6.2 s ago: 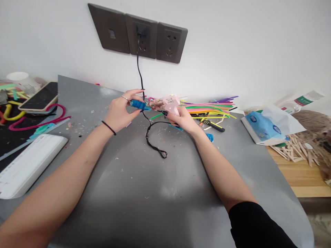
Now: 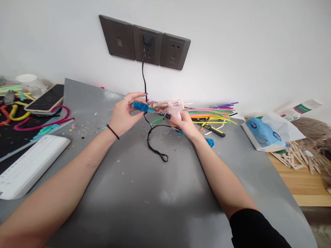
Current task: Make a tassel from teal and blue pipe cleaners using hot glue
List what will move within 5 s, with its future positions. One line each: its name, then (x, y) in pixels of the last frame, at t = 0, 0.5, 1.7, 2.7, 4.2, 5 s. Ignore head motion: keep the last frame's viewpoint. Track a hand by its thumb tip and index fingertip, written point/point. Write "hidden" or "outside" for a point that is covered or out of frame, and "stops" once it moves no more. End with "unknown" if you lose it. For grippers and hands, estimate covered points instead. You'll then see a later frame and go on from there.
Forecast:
right hand: (164, 117)/(173, 120) (164, 117)/(169, 120) (163, 118)/(171, 121) (165, 116)/(170, 120) (165, 114)/(162, 115) (165, 115)/(163, 117)

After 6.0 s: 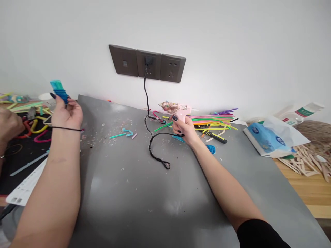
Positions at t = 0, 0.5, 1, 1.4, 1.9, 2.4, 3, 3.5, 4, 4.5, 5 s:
blue and teal pipe cleaner tassel: (60, 92) (45, 92) (52, 91) (58, 90) (119, 97) (125, 96) (95, 89) (127, 145) (109, 129) (158, 128) (160, 120)
pink hot glue gun: (177, 110) (178, 110) (178, 110) (178, 110) (176, 111) (172, 117) (134, 137) (83, 123) (82, 130) stops
left hand: (60, 95)/(60, 99) (38, 94)/(50, 98) (47, 93)/(57, 96) (56, 90)/(61, 98) (114, 97)/(113, 97) (123, 100)/(119, 97) (97, 99)/(86, 88) (121, 150)/(126, 143) (111, 136)/(105, 126) (158, 130)/(153, 123) (159, 122)/(155, 117)
right hand: (173, 117)/(171, 121) (172, 118)/(171, 120) (173, 118)/(171, 120) (172, 118)/(171, 121) (171, 119)/(174, 123) (164, 127)/(168, 129) (146, 140)/(137, 133) (91, 130)/(91, 124) (118, 137)/(112, 135) (170, 129)/(170, 122) (164, 122)/(166, 114)

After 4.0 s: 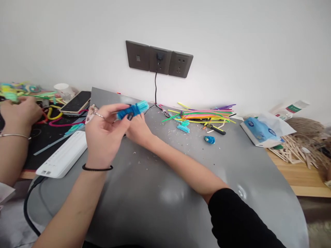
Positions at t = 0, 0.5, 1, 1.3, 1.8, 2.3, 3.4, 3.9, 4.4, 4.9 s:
blue and teal pipe cleaner tassel: (133, 110) (167, 116) (167, 110) (167, 112) (167, 112) (167, 112) (168, 114) (168, 113) stops
left hand: (134, 116)/(130, 108) (168, 118)/(163, 112) (167, 112)/(163, 109) (168, 114)/(163, 110) (167, 113)/(162, 111) (166, 114)/(163, 111) (169, 114)/(165, 112) (169, 114)/(164, 112) (164, 114)/(165, 110) (164, 114)/(163, 105)
right hand: (130, 124)/(124, 123) (177, 118)/(177, 112) (172, 112)/(173, 106) (170, 115)/(171, 109) (173, 114)/(172, 109) (172, 114)/(169, 110) (172, 117)/(170, 112) (171, 117)/(172, 107) (172, 113)/(168, 109) (169, 114)/(165, 114)

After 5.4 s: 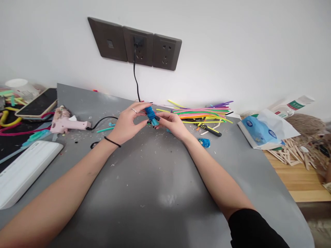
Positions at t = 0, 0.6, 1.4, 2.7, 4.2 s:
left hand: (149, 121)/(154, 107) (149, 120)/(155, 108) (151, 123)/(156, 107) (149, 120)/(155, 106) (147, 113)/(144, 108)
right hand: (156, 118)/(152, 118) (156, 120)/(155, 119) (155, 121)/(155, 119) (158, 119)/(156, 116) (174, 113)/(169, 105)

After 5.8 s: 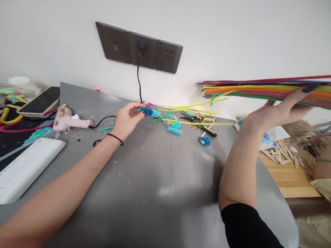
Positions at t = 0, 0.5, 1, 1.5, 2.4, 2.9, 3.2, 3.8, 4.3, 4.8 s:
bundle of multicolored pipe cleaners: (269, 90) (198, 110) (199, 111) (200, 112) (200, 112) (200, 112) (200, 112) (200, 112) (200, 112) (193, 97)
single blue pipe cleaner: hidden hidden hidden hidden hidden (209, 93) (245, 86) (249, 83) (214, 94) (202, 100)
right hand: (301, 95)/(310, 92) (207, 109)/(207, 109) unknown

